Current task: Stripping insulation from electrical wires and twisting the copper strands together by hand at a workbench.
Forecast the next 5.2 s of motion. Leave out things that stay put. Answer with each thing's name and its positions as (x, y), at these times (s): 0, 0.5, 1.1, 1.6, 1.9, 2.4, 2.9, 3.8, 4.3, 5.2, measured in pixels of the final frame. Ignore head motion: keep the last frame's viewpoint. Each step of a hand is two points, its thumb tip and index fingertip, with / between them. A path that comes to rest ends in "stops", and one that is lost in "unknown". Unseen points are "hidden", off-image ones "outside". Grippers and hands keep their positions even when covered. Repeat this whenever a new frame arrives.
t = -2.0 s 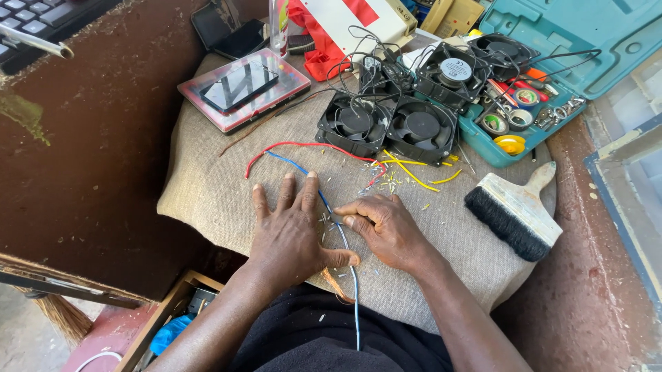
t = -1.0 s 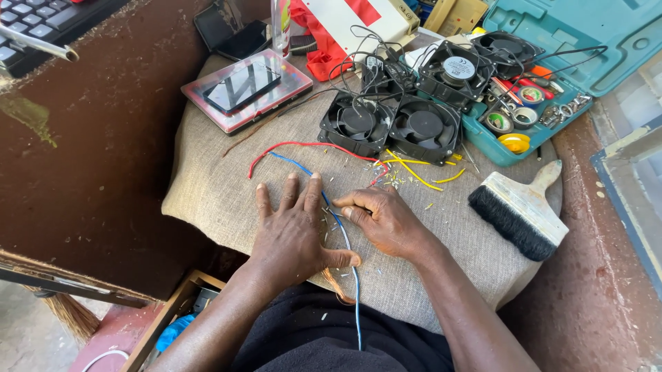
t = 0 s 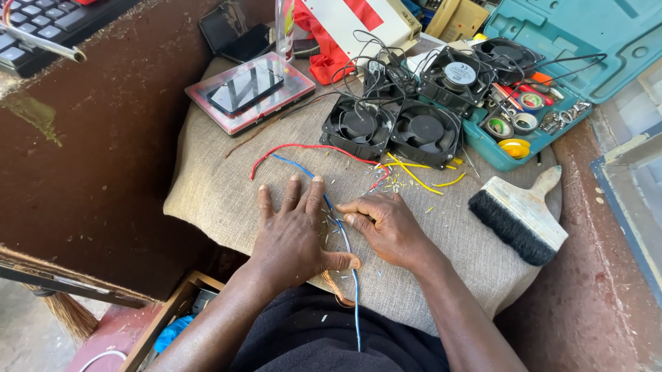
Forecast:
blue and white electrical wire: (348, 246) (349, 247) (347, 245) (348, 247) (347, 245) (347, 246) (346, 248) (353, 255) (358, 254) (359, 254)
small metal blade: (339, 216) (347, 227) (343, 222) (352, 234) (346, 217) (340, 220) (370, 217) (358, 224) (352, 219) (331, 209)
left hand: (364, 264)/(321, 184) (363, 264)/(321, 182) (365, 263)/(321, 183) (362, 264)/(321, 184) (363, 265)/(322, 184) (361, 265)/(320, 183) (365, 271)/(321, 184) (355, 258)/(330, 186) (364, 253)/(328, 210) (364, 252)/(320, 191)
right hand: (344, 211)/(333, 211) (353, 222)/(342, 221) (350, 216)/(337, 218) (360, 227)/(344, 231) (354, 213)/(338, 211) (346, 216)/(335, 217) (386, 218)/(370, 216) (362, 230)/(358, 215) (362, 221)/(349, 213) (338, 209)/(329, 204)

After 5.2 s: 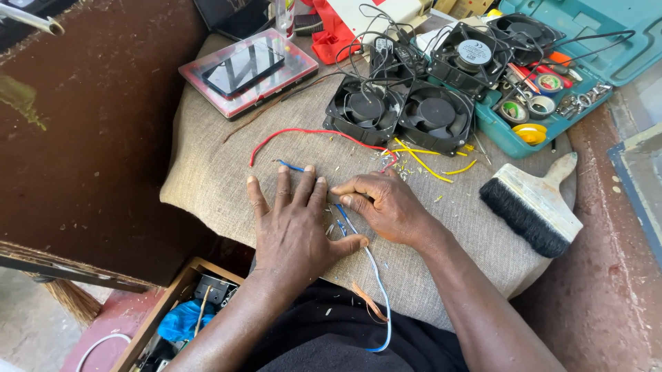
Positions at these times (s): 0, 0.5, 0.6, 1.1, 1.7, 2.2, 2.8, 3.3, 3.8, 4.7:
small metal blade: (334, 198) (346, 213) (352, 220) (337, 199) (346, 209) (354, 219) (345, 210) (354, 220) (343, 210) (343, 211)
right hand: (342, 198)/(333, 193) (356, 213)/(344, 210) (362, 221)/(349, 215) (346, 201)/(336, 194) (354, 210)/(343, 201) (363, 219)/(350, 214) (354, 213)/(341, 205) (362, 220)/(349, 213) (352, 210)/(339, 205) (352, 211)/(340, 204)

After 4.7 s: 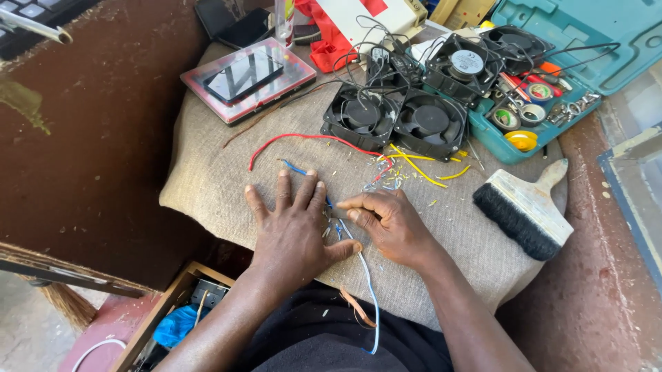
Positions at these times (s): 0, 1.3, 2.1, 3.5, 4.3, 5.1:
small metal blade: (340, 214) (342, 214) (322, 192) (330, 191) (332, 191) (333, 196)
left hand: (362, 246)/(322, 183) (362, 247)/(323, 184) (364, 250)/(309, 171) stops
right hand: (349, 214)/(337, 206) (351, 214)/(337, 207) (332, 191)/(320, 185) (336, 193)/(329, 187) stops

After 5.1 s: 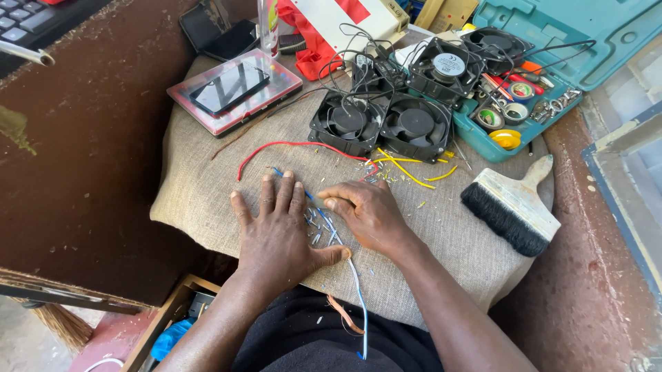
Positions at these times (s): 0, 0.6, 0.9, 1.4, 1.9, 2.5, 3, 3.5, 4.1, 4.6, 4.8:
small metal blade: (320, 203) (322, 206) (329, 220) (321, 207) (329, 215) (319, 207) (323, 211) (331, 211) (329, 214) (333, 199) (393, 197)
right hand: (326, 201)/(318, 198) (331, 206)/(320, 202) (337, 218)/(325, 216) (329, 208)/(319, 201) (339, 215)/(327, 211) (330, 207)/(317, 201) (334, 212)/(321, 206) (341, 210)/(329, 205) (338, 213)/(325, 208) (343, 198)/(331, 191) (405, 209)/(407, 183)

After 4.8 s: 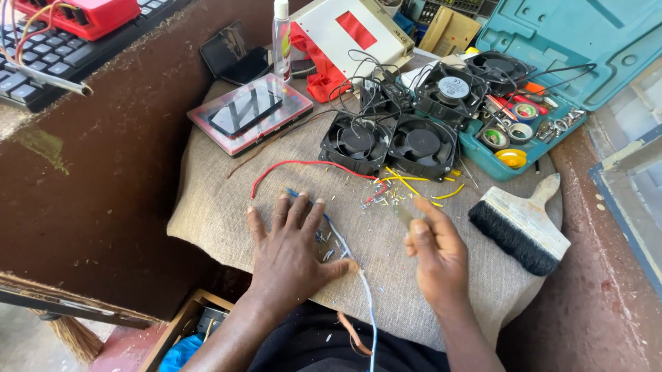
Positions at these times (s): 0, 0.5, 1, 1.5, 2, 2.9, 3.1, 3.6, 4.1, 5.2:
blue and white electrical wire: (360, 272) (369, 264) (343, 131) (276, 138) (333, 185) (285, 194) (293, 195) (306, 214) (309, 220) (304, 215)
small metal blade: (403, 214) (436, 258) (406, 242) (373, 225) (339, 206) (353, 215) (356, 233) (344, 281) (334, 238) (321, 237)
left hand: (357, 267)/(321, 201) (331, 216)/(329, 218) (254, 174)/(255, 175) (242, 202)/(243, 205) (310, 241)/(309, 243) (315, 221)/(314, 222) (324, 227)/(316, 228) (331, 255)/(315, 225) (340, 267)/(309, 212) (340, 269)/(306, 211)
right hand: (416, 226)/(417, 200) (441, 273)/(427, 243) (422, 308)/(387, 297) (350, 229)/(320, 215) (337, 214)/(334, 199) (364, 211)/(353, 215) (363, 234)/(347, 230) (354, 287)/(333, 269) (343, 238)/(333, 228) (329, 239)/(322, 233)

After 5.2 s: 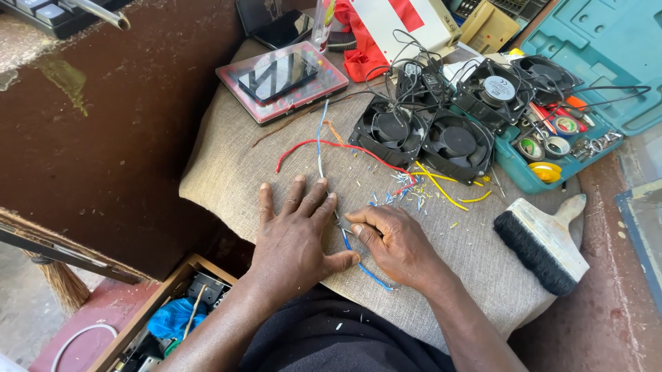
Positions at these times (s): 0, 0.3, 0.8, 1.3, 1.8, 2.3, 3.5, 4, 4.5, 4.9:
small metal blade: (345, 224) (347, 239) (344, 226) (351, 236) (350, 238) (348, 237) (350, 241) (350, 245) (346, 237) (350, 243)
left hand: (361, 259)/(332, 195) (361, 259)/(334, 195) (360, 263)/(333, 196) (360, 262)/(334, 195) (359, 264)/(334, 196) (374, 269)/(337, 195) (370, 275)/(336, 193) (367, 277)/(336, 194) stops
right hand: (354, 227)/(346, 220) (358, 241)/(348, 235) (353, 230)/(343, 222) (359, 240)/(349, 232) (359, 240)/(348, 233) (359, 239)/(348, 231) (360, 243)/(349, 235) (361, 247)/(350, 239) (355, 240)/(346, 233) (360, 247)/(349, 238)

